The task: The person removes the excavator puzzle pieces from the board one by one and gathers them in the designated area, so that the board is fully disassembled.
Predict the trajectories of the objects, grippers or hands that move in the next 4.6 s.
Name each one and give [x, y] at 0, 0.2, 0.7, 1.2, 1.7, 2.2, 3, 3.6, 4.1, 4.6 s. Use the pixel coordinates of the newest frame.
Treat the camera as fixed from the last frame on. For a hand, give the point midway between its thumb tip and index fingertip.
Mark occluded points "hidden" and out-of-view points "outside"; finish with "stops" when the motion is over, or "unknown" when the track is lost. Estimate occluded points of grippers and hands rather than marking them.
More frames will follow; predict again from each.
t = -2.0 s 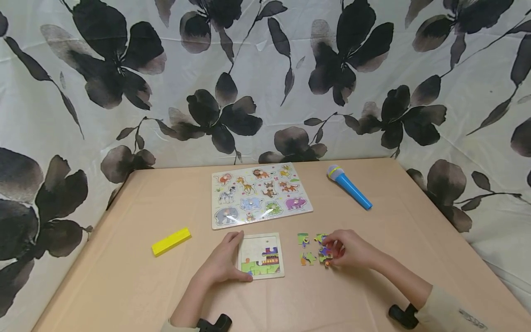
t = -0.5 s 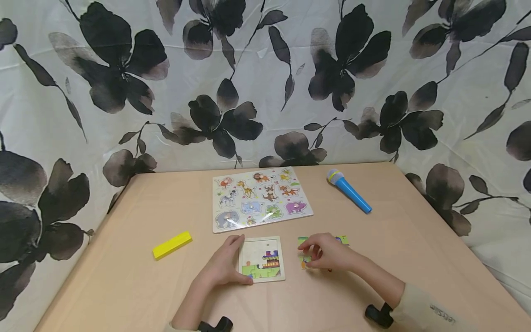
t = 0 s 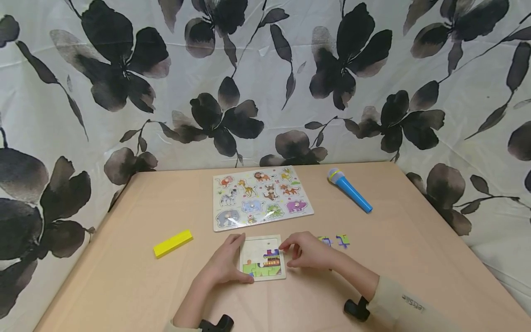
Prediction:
purple and red striped puzzle piece: [272, 257] [272, 257] [272, 257] [271, 257] [272, 254] [288, 249] [330, 254] [348, 257] stops
right hand: [282, 259] [276, 260] [270, 258] [269, 260] [270, 256] [286, 252] [332, 256] [348, 260] [348, 260] [334, 259]

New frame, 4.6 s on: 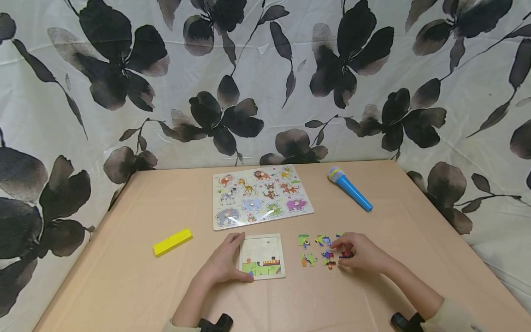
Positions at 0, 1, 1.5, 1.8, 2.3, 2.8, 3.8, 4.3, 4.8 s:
green puzzle piece with blue corner: [248, 267] [248, 267] [248, 267] [248, 268] [248, 268] [249, 266] [256, 264] [280, 268] [304, 279]
right hand: [333, 257] [265, 267] [250, 266] [250, 270] [249, 272] [249, 270] [256, 266] [280, 269] [303, 282]

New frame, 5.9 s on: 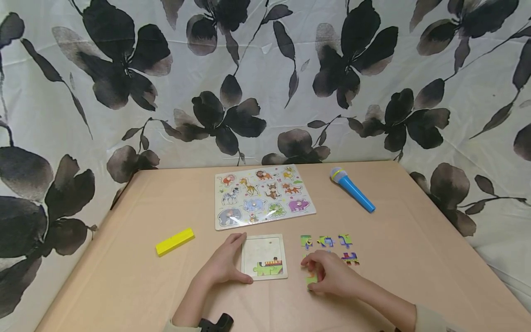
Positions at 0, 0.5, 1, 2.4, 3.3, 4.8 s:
green puzzle piece with side tabs: [263, 270] [263, 270] [263, 270] [262, 270] [262, 269] [300, 266]
right hand: [303, 280] [286, 273] [268, 269] [262, 274] [265, 272] [302, 270]

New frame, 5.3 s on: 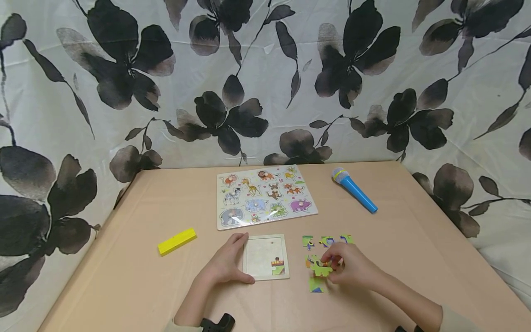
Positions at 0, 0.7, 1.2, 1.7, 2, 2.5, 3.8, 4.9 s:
green puzzle piece with side tabs: [322, 269] [338, 283] stops
green and red corner puzzle piece: [278, 267] [278, 267] [278, 267] [278, 267] [278, 267] [278, 267] [278, 266] [307, 264]
right hand: [326, 273] [340, 288] [339, 288] [322, 281] [308, 278] [288, 272] [276, 269] [305, 266]

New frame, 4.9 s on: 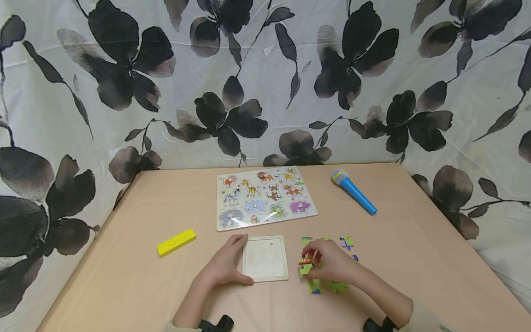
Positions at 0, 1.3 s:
green and red corner puzzle piece: [306, 266] [358, 283]
right hand: [304, 268] [356, 286]

